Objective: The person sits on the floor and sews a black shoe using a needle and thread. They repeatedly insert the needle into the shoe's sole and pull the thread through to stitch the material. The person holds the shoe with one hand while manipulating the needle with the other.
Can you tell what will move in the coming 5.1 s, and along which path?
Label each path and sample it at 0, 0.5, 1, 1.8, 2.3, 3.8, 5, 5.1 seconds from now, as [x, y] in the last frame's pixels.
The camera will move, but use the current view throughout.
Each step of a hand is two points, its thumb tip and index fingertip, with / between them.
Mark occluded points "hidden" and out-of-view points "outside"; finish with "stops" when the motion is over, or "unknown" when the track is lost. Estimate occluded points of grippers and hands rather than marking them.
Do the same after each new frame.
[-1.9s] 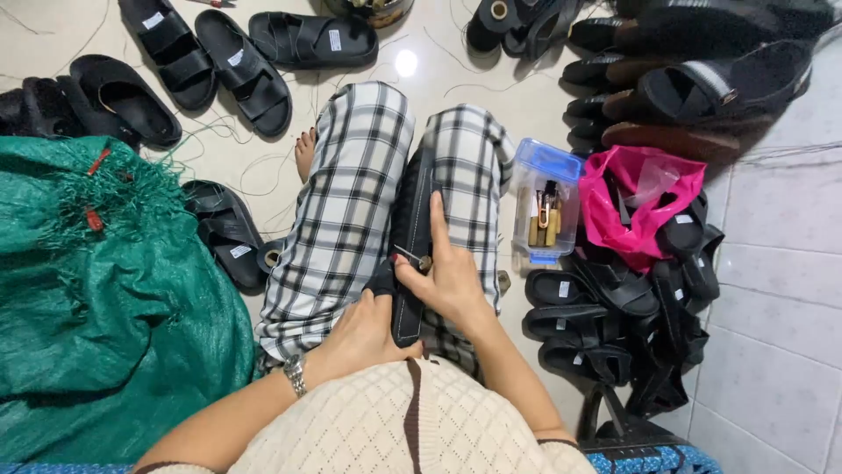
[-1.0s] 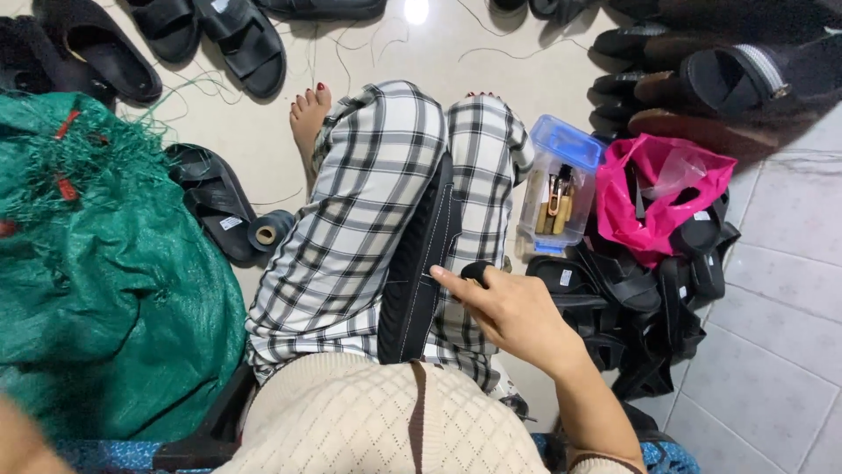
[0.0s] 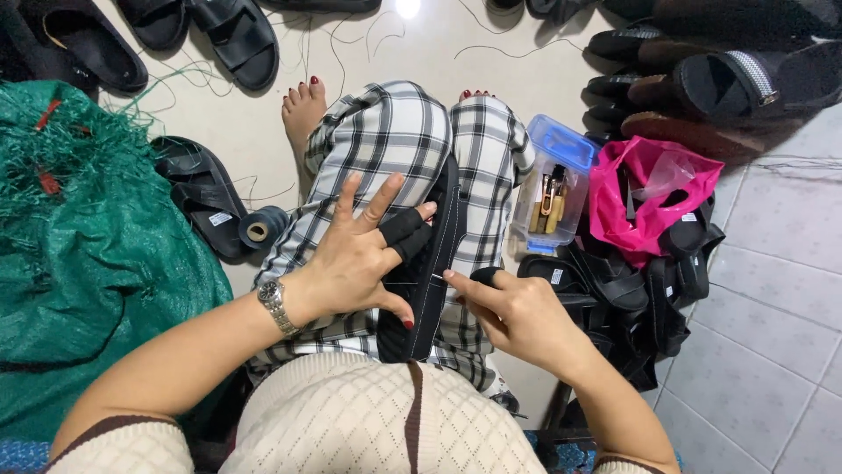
wooden-handled sewing awl: [476, 286] [466, 290] [453, 297] [483, 310] [481, 315] [540, 247] [487, 276] [488, 276]
thin sewing thread: [403, 282] [405, 284] [411, 285] [421, 280] [413, 281] [356, 266] [414, 274] [414, 274]
left hand: [410, 321]/[422, 229] [412, 327]/[427, 228] [401, 308]/[411, 285] [420, 334]/[412, 249] [419, 311]/[408, 280] [191, 248]/[183, 251] [410, 317]/[435, 206] [409, 316]/[436, 206]
right hand: [474, 305]/[449, 274] [466, 296]/[452, 282] [460, 307]/[457, 296] [460, 306]/[455, 301] [483, 317]/[467, 294] [531, 254]/[531, 238] [481, 292]/[454, 264] [483, 290]/[454, 264]

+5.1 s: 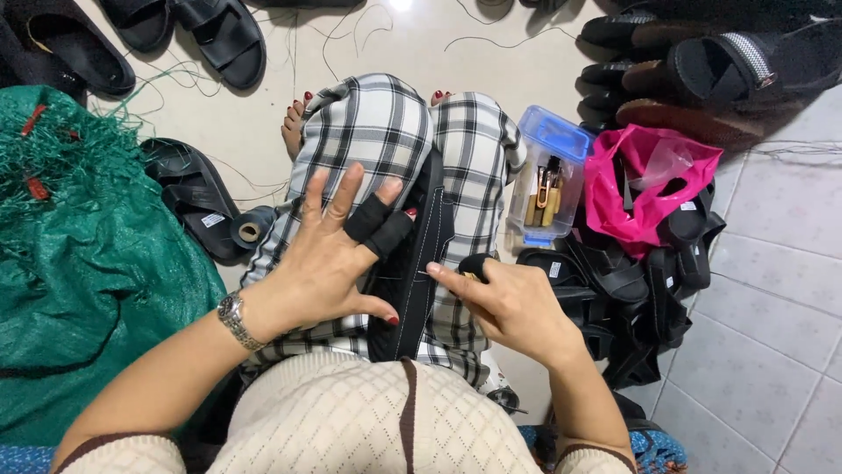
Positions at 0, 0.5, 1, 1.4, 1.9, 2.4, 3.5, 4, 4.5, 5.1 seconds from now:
wooden-handled sewing awl: [467, 278] [464, 283] [456, 280] [453, 280] [444, 282] [510, 332] [539, 271] [492, 262] [508, 279] [480, 279]
thin sewing thread: [397, 278] [397, 278] [397, 278] [397, 278] [399, 267] [402, 278] [402, 260] [426, 274] [399, 277] [402, 272]
left hand: [392, 320]/[411, 208] [393, 323]/[414, 214] [400, 321]/[413, 214] [401, 317]/[402, 226] [386, 291]/[390, 267] [399, 312]/[385, 247] [321, 251]/[296, 225] [414, 303]/[376, 297] [234, 210]/[212, 224] [396, 311]/[417, 202]
right hand: [464, 292]/[432, 266] [474, 305]/[433, 268] [453, 293]/[430, 268] [448, 294]/[427, 266] [449, 286]/[442, 279] [495, 334]/[482, 292] [535, 275]/[538, 240] [463, 261]/[460, 269] [509, 283]/[487, 248] [477, 298]/[443, 264]

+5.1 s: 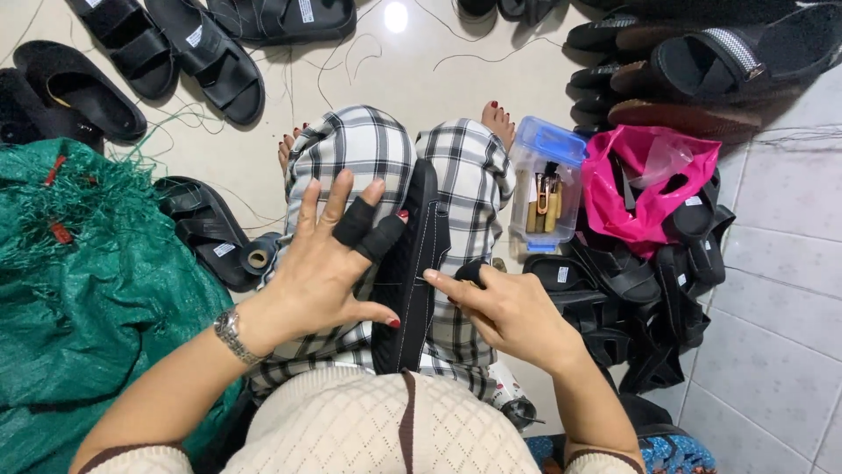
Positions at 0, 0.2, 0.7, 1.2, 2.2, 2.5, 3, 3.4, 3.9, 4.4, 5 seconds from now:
wooden-handled sewing awl: [467, 284] [467, 287] [451, 283] [435, 280] [467, 298] [490, 307] [461, 313] [563, 270] [497, 271] [521, 229] [471, 268]
thin sewing thread: [392, 283] [392, 283] [392, 283] [383, 287] [410, 276] [416, 283] [393, 278] [391, 263] [424, 279] [395, 265] [395, 266]
left hand: [390, 321]/[401, 215] [402, 322]/[410, 219] [401, 307]/[390, 236] [363, 302]/[377, 282] [404, 316]/[386, 253] [416, 318]/[394, 254] [378, 287]/[371, 278] [257, 233]/[232, 212] [370, 278]/[343, 282] [255, 273]/[251, 286] [400, 305]/[408, 201]
right hand: [466, 303]/[430, 273] [469, 311]/[431, 273] [454, 296]/[429, 259] [438, 287]/[398, 252] [455, 289]/[439, 276] [465, 328]/[461, 327] [463, 297]/[451, 283] [576, 262]/[584, 232] [489, 245]/[490, 229] [498, 239]/[500, 205] [470, 285]/[435, 255]

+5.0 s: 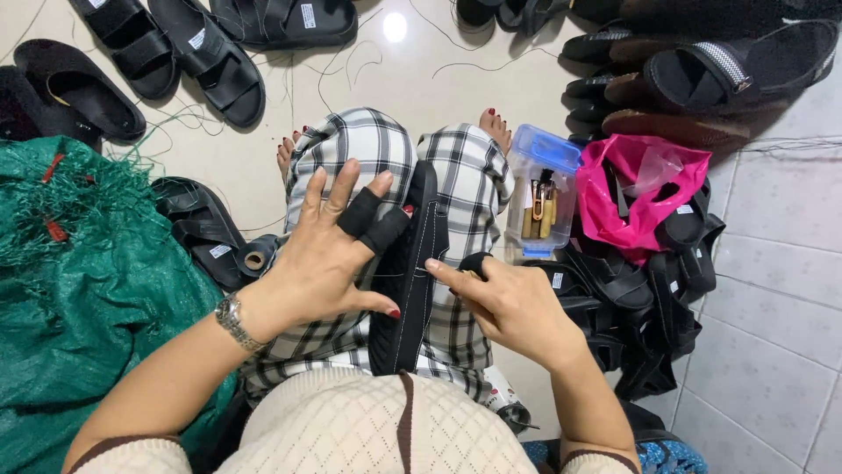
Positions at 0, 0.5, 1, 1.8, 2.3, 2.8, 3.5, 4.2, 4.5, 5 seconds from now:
wooden-handled sewing awl: [467, 275] [458, 275] [458, 276] [440, 272] [501, 312] [483, 300] [542, 265] [514, 261] [496, 227] [506, 294]
thin sewing thread: [391, 275] [391, 275] [391, 275] [397, 264] [390, 272] [397, 268] [382, 260] [427, 273] [432, 253] [394, 259]
left hand: [395, 312]/[405, 208] [401, 310]/[413, 216] [404, 318]/[402, 218] [387, 281]/[391, 263] [386, 305]/[367, 241] [390, 295]/[380, 253] [327, 262]/[330, 235] [405, 286]/[369, 292] [392, 317]/[367, 327] [309, 270]/[295, 269]
right hand: [466, 292]/[432, 262] [464, 299]/[430, 257] [456, 280]/[418, 240] [442, 276]/[438, 267] [472, 323]/[476, 272] [473, 313]/[454, 307] [521, 254]/[525, 228] [487, 252]/[484, 264] [466, 212]/[476, 205] [477, 297]/[479, 293]

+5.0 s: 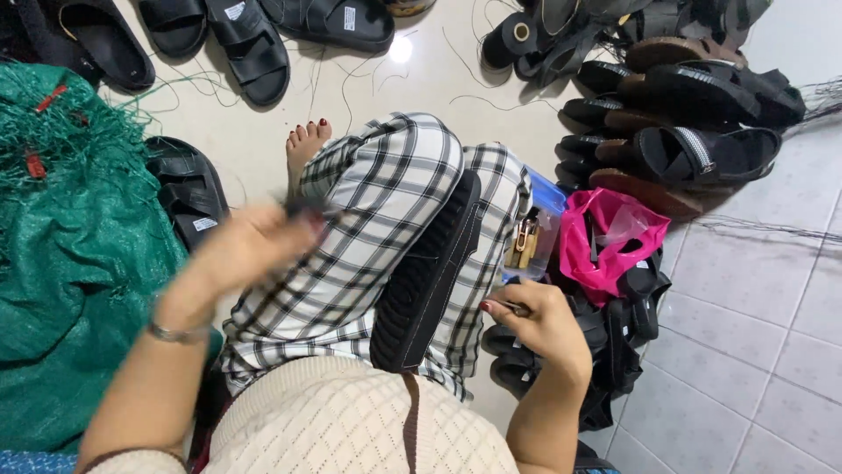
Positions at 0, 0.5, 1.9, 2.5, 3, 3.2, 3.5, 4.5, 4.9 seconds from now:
wooden-handled sewing awl: [514, 307] [538, 338] [699, 362] [484, 291] [498, 293] [496, 285] [497, 290] [505, 284] [466, 294]
thin sewing thread: [418, 257] [457, 290] [441, 266] [426, 263] [417, 280] [409, 259] [411, 261] [440, 276] [446, 283]
left hand: [335, 252]/[314, 251] [437, 313]/[446, 233] [383, 289]/[350, 300] [368, 314]/[347, 328] [385, 328]/[345, 339] [287, 234]/[261, 261] [290, 235]/[298, 228] [418, 328]/[433, 233] [420, 328]/[431, 235]
right hand: [486, 306]/[488, 302] [541, 327]/[530, 337] [770, 397]/[793, 348] [454, 295]/[466, 262] [482, 289]/[477, 303] [498, 281]/[488, 294] [505, 286]/[494, 291] [469, 275]/[516, 230] [460, 298]/[458, 300]

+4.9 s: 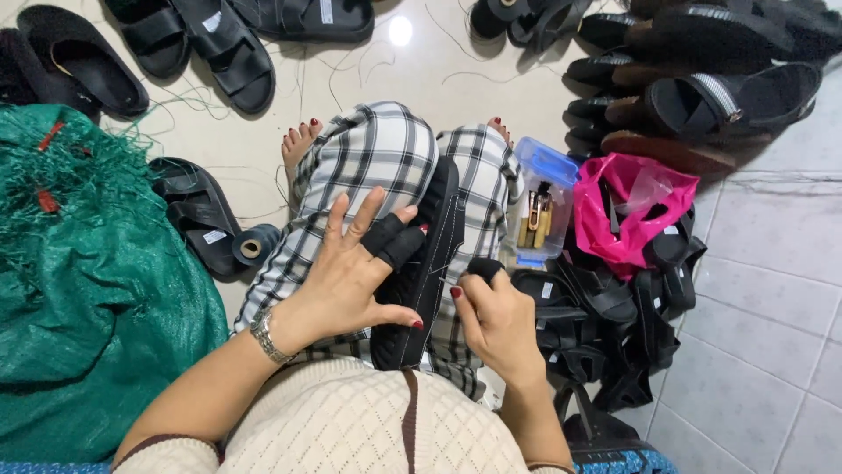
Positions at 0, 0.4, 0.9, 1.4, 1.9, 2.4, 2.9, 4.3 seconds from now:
wooden-handled sewing awl: [463, 287] [452, 288] [646, 286] [490, 297] [476, 279] [478, 280] [452, 275] [479, 275]
thin sewing thread: [439, 278] [434, 275] [414, 268] [400, 265] [406, 265] [406, 265] [410, 271] [413, 263]
left hand: [419, 325]/[420, 230] [420, 326]/[420, 229] [372, 304]/[364, 316] [289, 203]/[249, 184] [403, 313]/[426, 211] [416, 311]/[429, 227] [402, 286]/[385, 275] [378, 276]/[381, 257]
right hand: [456, 291]/[456, 294] [449, 292]/[450, 304] [682, 280]/[709, 247] [484, 303]/[464, 268] [475, 295]/[442, 262] [478, 297]/[449, 263] [448, 283]/[447, 266] [482, 291]/[478, 285]

